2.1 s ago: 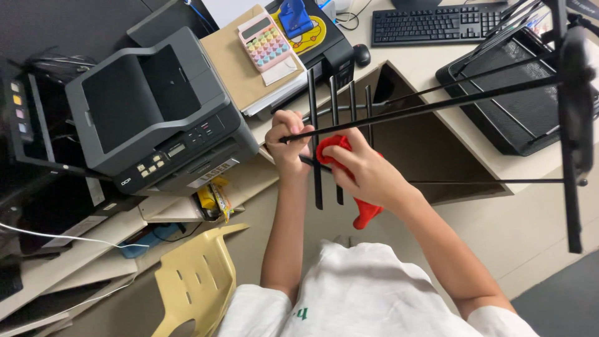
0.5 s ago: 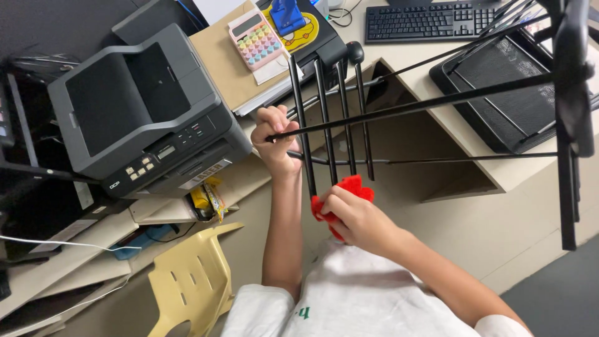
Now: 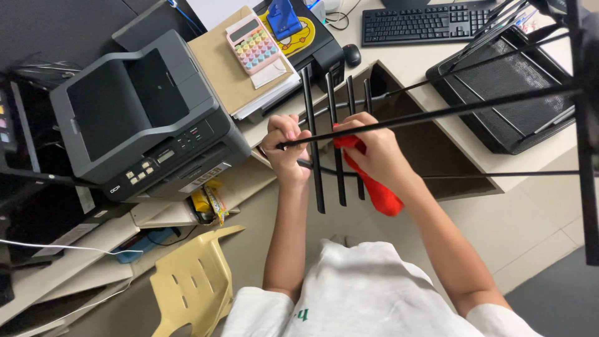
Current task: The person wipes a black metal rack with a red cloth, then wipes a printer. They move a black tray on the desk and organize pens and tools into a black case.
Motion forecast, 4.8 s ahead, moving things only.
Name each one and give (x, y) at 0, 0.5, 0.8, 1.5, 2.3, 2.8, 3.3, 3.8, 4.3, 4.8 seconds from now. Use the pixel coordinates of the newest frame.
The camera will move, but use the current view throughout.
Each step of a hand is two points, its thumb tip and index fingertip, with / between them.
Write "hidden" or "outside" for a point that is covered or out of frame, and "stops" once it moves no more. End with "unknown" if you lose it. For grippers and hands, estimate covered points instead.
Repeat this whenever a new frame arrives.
black metal rack: (435, 122) (441, 131) (440, 140) (439, 148) (435, 139) (419, 130) (424, 140) (424, 139) (426, 162) (426, 158)
red cloth: (374, 183) (373, 181) (369, 173) (370, 168) (354, 181) (357, 210) (367, 172) (369, 181) (366, 159) (361, 154)
left hand: (313, 136)/(294, 146) (311, 144)/(292, 152) (311, 147)/(291, 156) (318, 149)/(298, 156) (307, 143)/(288, 152) (297, 132)/(280, 143) (290, 141)/(273, 152) (292, 145)/(276, 153) (305, 155)/(288, 162) (304, 153)/(286, 160)
right hand: (347, 149)/(338, 130) (343, 126)/(344, 115) (346, 124)/(339, 106) (347, 107)/(348, 88) (343, 146)/(338, 125) (358, 209)/(347, 193) (355, 164)/(352, 147) (352, 138)/(355, 122) (350, 106)/(354, 109) (344, 101)/(351, 94)

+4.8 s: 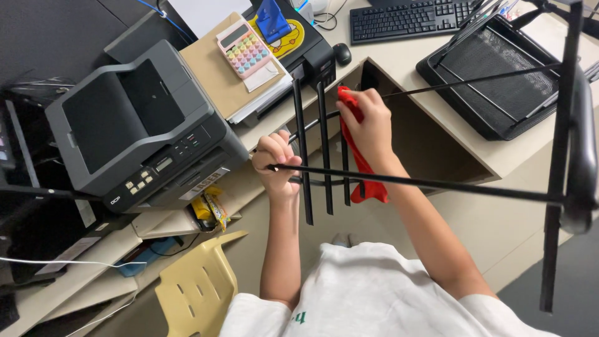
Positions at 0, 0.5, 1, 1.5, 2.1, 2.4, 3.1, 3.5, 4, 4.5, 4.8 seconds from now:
black metal rack: (426, 159) (419, 149) (427, 160) (423, 160) (410, 147) (421, 150) (416, 131) (417, 125) (408, 109) (412, 125) (418, 148)
red cloth: (360, 157) (353, 177) (363, 188) (366, 195) (362, 214) (380, 209) (367, 204) (381, 223) (370, 193) (388, 216) (366, 182)
left hand: (301, 162)/(284, 170) (285, 152)/(270, 163) (283, 158)/(268, 169) (280, 153)/(269, 163) (282, 154)/(265, 161) (278, 152)/(263, 162) (287, 139)/(269, 148) (286, 141)/(270, 151) (279, 135)/(264, 146) (284, 147)/(270, 156) (287, 159)/(272, 167)
right hand: (339, 105)/(346, 98) (343, 156)/(345, 149) (349, 135)/(347, 122) (355, 162)/(353, 151) (364, 205)/(362, 191) (371, 190)/(366, 173) (375, 204)/(363, 191) (379, 191)/(370, 178) (375, 198)/(364, 184) (372, 164)/(366, 158) (363, 152)/(357, 141)

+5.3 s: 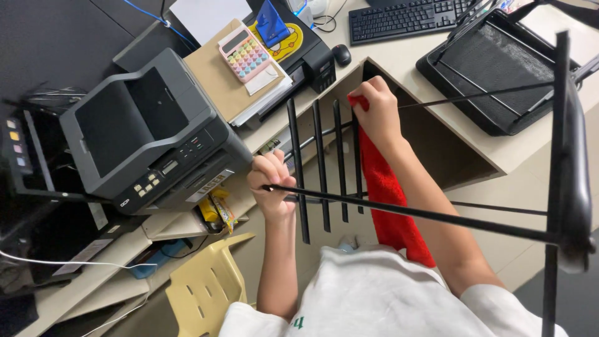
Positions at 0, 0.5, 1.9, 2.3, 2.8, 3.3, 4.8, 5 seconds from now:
black metal rack: (426, 183) (414, 177) (293, 200) (212, 267) (179, 311) (173, 317) (213, 299) (209, 303)
red cloth: (388, 192) (372, 180) (305, 223) (276, 255) (234, 256) (221, 258) (246, 256) (247, 259)
left hand: (294, 182)/(277, 189) (286, 179)/(270, 187) (253, 256)/(247, 276) (201, 308)/(198, 327) outside outside (227, 325)/(217, 331) (228, 322)/(210, 334)
right hand: (355, 105)/(355, 98) (356, 126)/(355, 118) (295, 214)/(280, 208) (248, 236)/(237, 235) (202, 241)/(197, 223) (192, 241)/(191, 227) (224, 253)/(224, 249) (228, 249)/(228, 245)

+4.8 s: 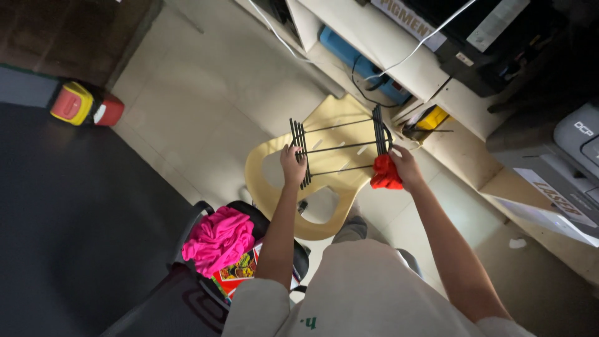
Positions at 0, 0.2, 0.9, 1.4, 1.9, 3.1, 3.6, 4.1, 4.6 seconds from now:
red cloth: (387, 174) (388, 179) (413, 205) (534, 248) outside outside outside outside outside
left hand: (306, 156)/(300, 148) (314, 162)/(302, 146) (392, 201)/(398, 192) (534, 236)/(538, 228) outside outside outside outside outside
right hand: (390, 150)/(390, 145) (401, 157)/(399, 153) (424, 205)/(418, 186) (553, 259)/(574, 251) outside outside outside outside outside

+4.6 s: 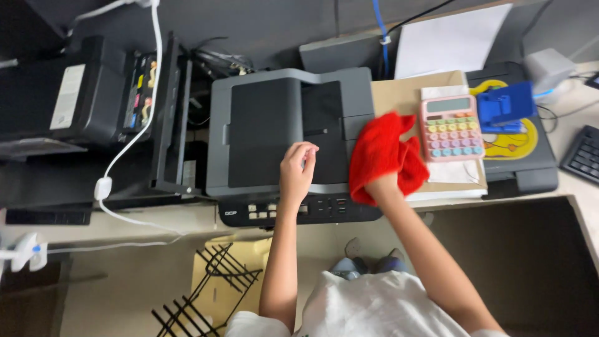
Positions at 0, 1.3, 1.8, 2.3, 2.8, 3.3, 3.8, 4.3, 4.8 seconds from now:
red cloth: (386, 154) outside outside outside outside outside outside outside outside
left hand: (314, 149)/(315, 148) outside outside outside outside outside outside outside outside
right hand: (369, 158)/(371, 138) outside outside outside outside outside outside outside outside

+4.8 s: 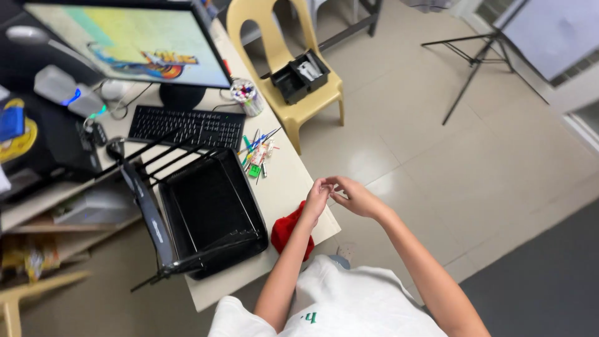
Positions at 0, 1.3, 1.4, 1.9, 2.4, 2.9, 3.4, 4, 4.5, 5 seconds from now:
red cloth: (290, 234) (290, 234) (290, 234) (290, 234) (290, 234) (290, 234) (290, 234) (290, 234) (334, 163) (312, 187)
black mesh tray with frame: (212, 213) (275, 149) (276, 150) (274, 151) (268, 149) (271, 150) (275, 144) (265, 141) stops
left hand: (329, 185)/(332, 180) (325, 167)/(303, 192) (328, 167)/(307, 199) (328, 176)/(309, 197) (323, 181)/(306, 203) (320, 181)/(304, 198) (325, 180)/(306, 195) (333, 187)/(327, 189) (323, 188)/(316, 192) (314, 205)/(301, 224)
right hand: (332, 195)/(327, 179) (316, 153)/(300, 132) (316, 151)/(299, 129) (310, 149)/(293, 128) (307, 146)/(297, 124) (306, 151)/(301, 139) (311, 151)/(311, 152) (365, 150)/(338, 145) (335, 172)/(321, 171) (312, 149)/(311, 143)

